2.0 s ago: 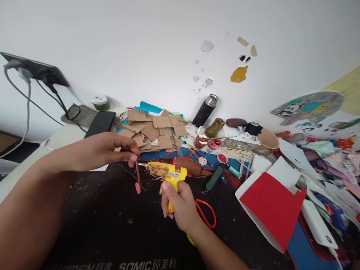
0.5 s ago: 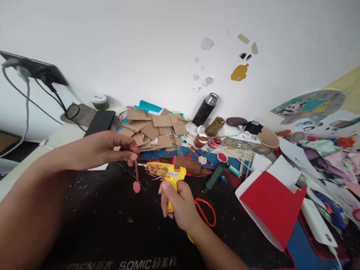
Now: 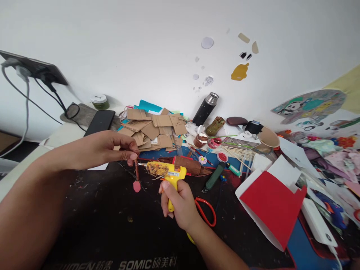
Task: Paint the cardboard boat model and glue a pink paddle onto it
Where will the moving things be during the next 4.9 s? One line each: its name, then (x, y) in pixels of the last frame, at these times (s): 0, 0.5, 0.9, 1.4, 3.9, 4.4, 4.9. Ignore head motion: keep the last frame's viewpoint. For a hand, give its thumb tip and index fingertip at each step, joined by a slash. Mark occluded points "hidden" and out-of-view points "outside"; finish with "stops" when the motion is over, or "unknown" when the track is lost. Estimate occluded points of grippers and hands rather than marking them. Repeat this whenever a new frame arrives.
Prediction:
yellow hot glue gun: (170, 175) (170, 175) (170, 175) (170, 175) (111, 192) (63, 191) (59, 204)
pink paddle with brown handle: (137, 173) (137, 172) (138, 172) (137, 173) hidden hidden (132, 166)
right hand: (163, 178)/(160, 192) (163, 179)/(159, 193) (162, 179)/(159, 194) (163, 178)/(159, 194) (100, 199)/(101, 212) (54, 191)/(50, 214) (36, 220)/(72, 220)

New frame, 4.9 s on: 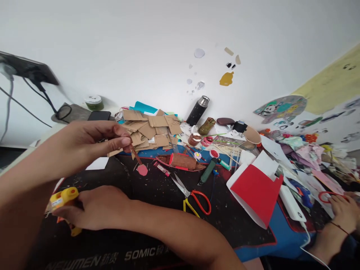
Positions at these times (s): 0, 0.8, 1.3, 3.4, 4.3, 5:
yellow hot glue gun: (62, 201) (93, 215) (93, 215) hidden hidden hidden
pink paddle with brown handle: (138, 159) (152, 162) (158, 164) (161, 165) stops
right hand: (40, 217)/(74, 218) (166, 188)/(162, 200) (188, 176)/(180, 187) (181, 178)/(174, 190) (189, 176)/(180, 187) (201, 169)/(193, 167)

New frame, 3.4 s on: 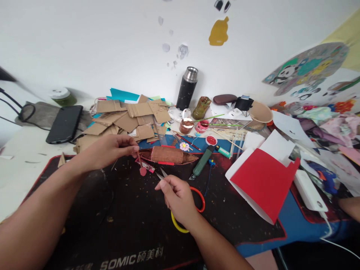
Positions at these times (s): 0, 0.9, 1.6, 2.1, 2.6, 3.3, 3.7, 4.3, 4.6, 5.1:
right hand: (160, 179)/(156, 190) (169, 176)/(162, 187) (187, 165)/(182, 160) (185, 165)/(181, 161) (186, 164)/(182, 160) (183, 159)/(181, 164) stops

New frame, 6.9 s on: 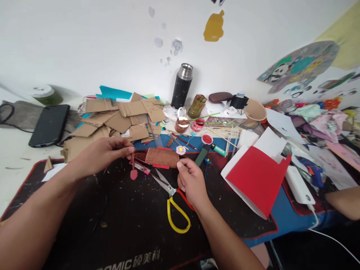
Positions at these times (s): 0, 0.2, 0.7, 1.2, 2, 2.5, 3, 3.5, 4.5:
left hand: (137, 148)/(131, 155) (137, 149)/(130, 156) (136, 148)/(130, 156) (130, 148)/(131, 146) (136, 163)/(131, 169) (139, 162)/(134, 168) (137, 161)/(130, 169) (136, 161)/(129, 169) (135, 161)/(127, 170)

